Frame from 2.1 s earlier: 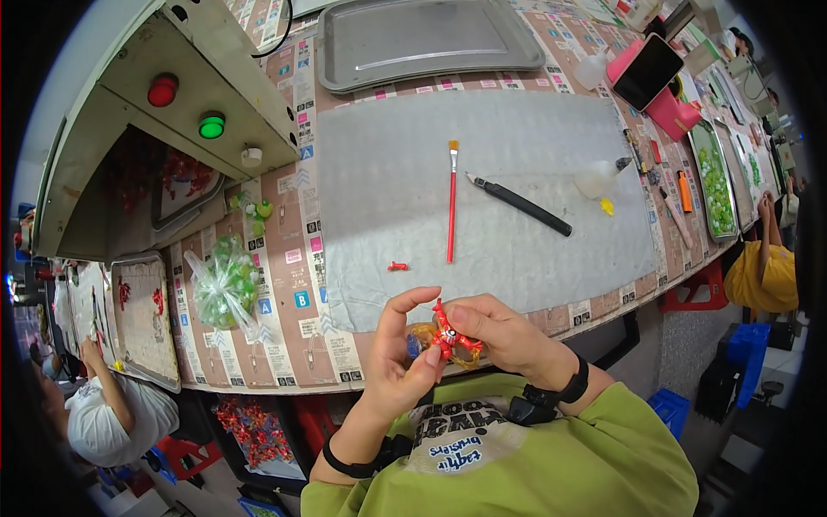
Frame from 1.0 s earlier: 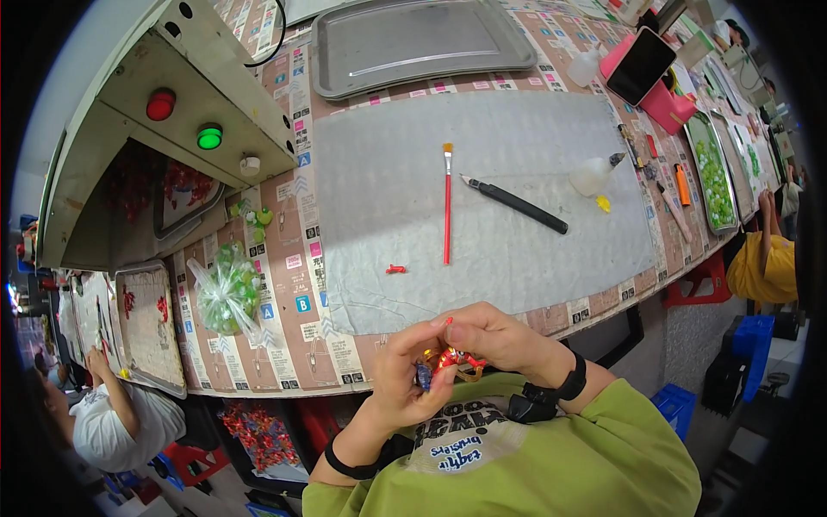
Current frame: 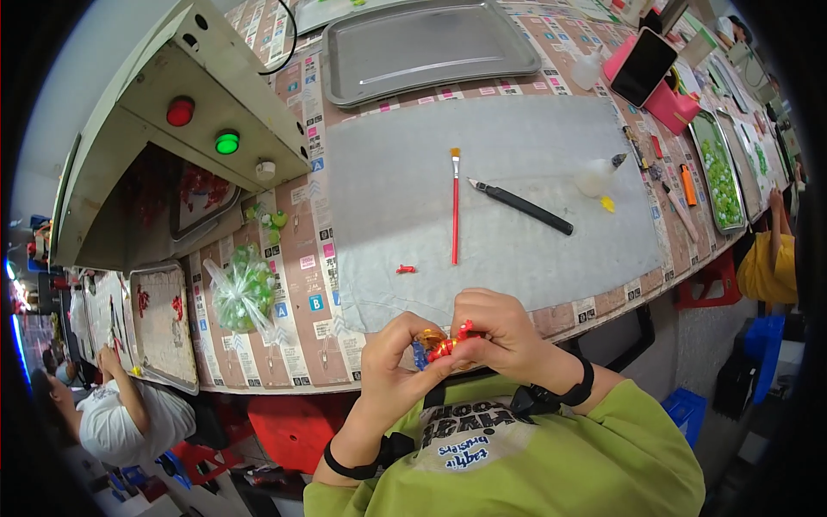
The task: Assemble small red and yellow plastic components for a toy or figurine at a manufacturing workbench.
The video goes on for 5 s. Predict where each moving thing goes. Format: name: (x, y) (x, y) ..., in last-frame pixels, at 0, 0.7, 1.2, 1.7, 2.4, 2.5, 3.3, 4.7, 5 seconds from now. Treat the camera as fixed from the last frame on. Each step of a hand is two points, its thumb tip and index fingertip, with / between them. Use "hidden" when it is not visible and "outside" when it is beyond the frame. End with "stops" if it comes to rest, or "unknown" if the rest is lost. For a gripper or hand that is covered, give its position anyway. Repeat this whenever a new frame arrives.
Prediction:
red figurine with translucent amber and blue base: (442, 346) (450, 411) (442, 395) (457, 416) (448, 387) (448, 386) (452, 386) (458, 424) (448, 376)
left hand: (460, 358)/(432, 337) (475, 432)/(447, 402) (461, 404)/(432, 389) (471, 440)/(452, 413) (444, 398)/(434, 385) (443, 398)/(434, 385) (449, 399)/(434, 389) (457, 433)/(450, 419) (457, 414)/(428, 356)
right hand: (445, 350)/(462, 339) (459, 415)/(474, 397) (462, 403)/(474, 379) (477, 421)/(481, 413) (463, 387)/(469, 382) (463, 386)/(468, 383) (465, 386)/(483, 378) (479, 439)/(484, 428) (464, 399)/(468, 385)

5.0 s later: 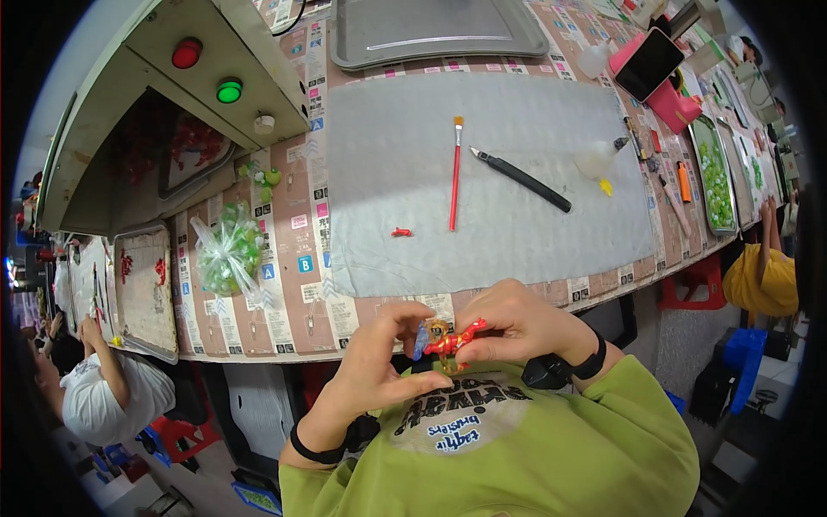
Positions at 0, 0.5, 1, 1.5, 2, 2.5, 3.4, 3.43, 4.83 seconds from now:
red figurine with translucent amber and blue base: (445, 343) (440, 361) (445, 364) (436, 343) (433, 306) (425, 320) (421, 336) (421, 336) (435, 336)
black craft knife: (523, 178) (523, 178) (523, 178) (523, 178) (523, 178) (523, 186) (524, 203) (534, 221) (537, 288)
left hand: (452, 385)/(423, 322) (452, 384)/(440, 346) (452, 383)/(442, 350) (445, 360)/(431, 326) (449, 348)/(412, 284) (456, 335)/(441, 289) (450, 355)/(448, 323) (450, 355)/(449, 323) (461, 349)/(459, 319)
right hand: (462, 368)/(464, 354) (458, 381)/(467, 361) (468, 383)/(473, 365) (453, 355)/(450, 351) (445, 327)/(449, 328) (427, 342)/(428, 314) (514, 226)/(516, 192) (517, 242)/(514, 204) (472, 329)/(460, 280)

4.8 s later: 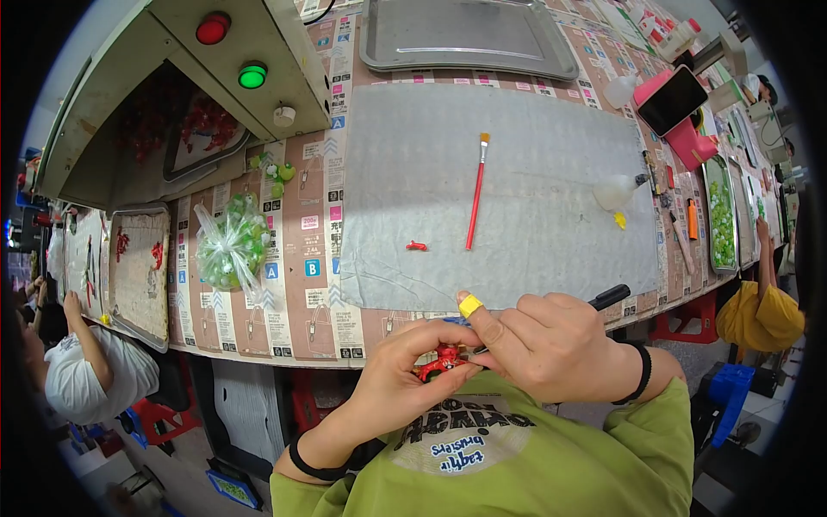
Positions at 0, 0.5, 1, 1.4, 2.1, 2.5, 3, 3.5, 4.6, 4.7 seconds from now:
red figurine with translucent amber and blue base: (445, 357) (444, 356) (445, 353) (447, 352) (429, 324) (457, 349) (439, 317) (424, 308) stops
black craft knife: (556, 321) (561, 326) (559, 322) (561, 328) (529, 308) (515, 313) (494, 301) (507, 290) (511, 284) (512, 285)
left hand: (470, 372)/(470, 342) (469, 372)/(469, 344) (470, 371)/(472, 340) (469, 367)/(472, 339) (446, 329)/(444, 308) (469, 367)/(466, 339) (445, 340)/(434, 305) (426, 323)/(423, 295) stops
right hand: (484, 354)/(479, 306) (487, 350)/(482, 306) (485, 350)/(481, 303) (487, 347)/(483, 302) (477, 326)/(470, 293) (480, 328)/(473, 300) (467, 308)/(467, 291) (466, 301)/(473, 289) (470, 310)/(474, 302) (471, 311)/(474, 303)

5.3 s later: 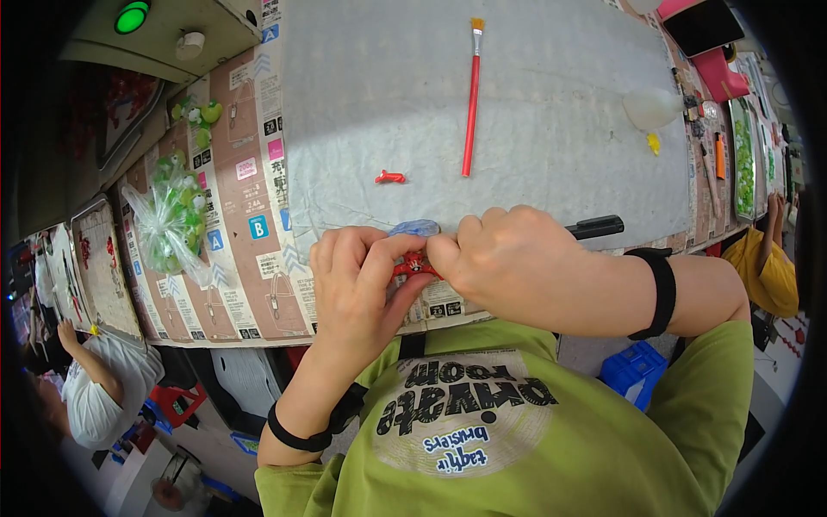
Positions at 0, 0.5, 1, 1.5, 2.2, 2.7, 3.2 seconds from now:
red figurine with translucent amber and blue base: (415, 257) (413, 256) (412, 255) (411, 251) (456, 327) (432, 314) (438, 323)
black craft knife: (534, 238) (534, 245) (528, 252) (525, 240) (509, 284) (502, 282) (501, 284)
right hand: (474, 266)/(479, 258) (476, 271)/(472, 256) (470, 265)/(471, 260) (466, 261)/(465, 252) (456, 339)/(451, 271) (445, 307)/(450, 275) (444, 297)/(452, 291)

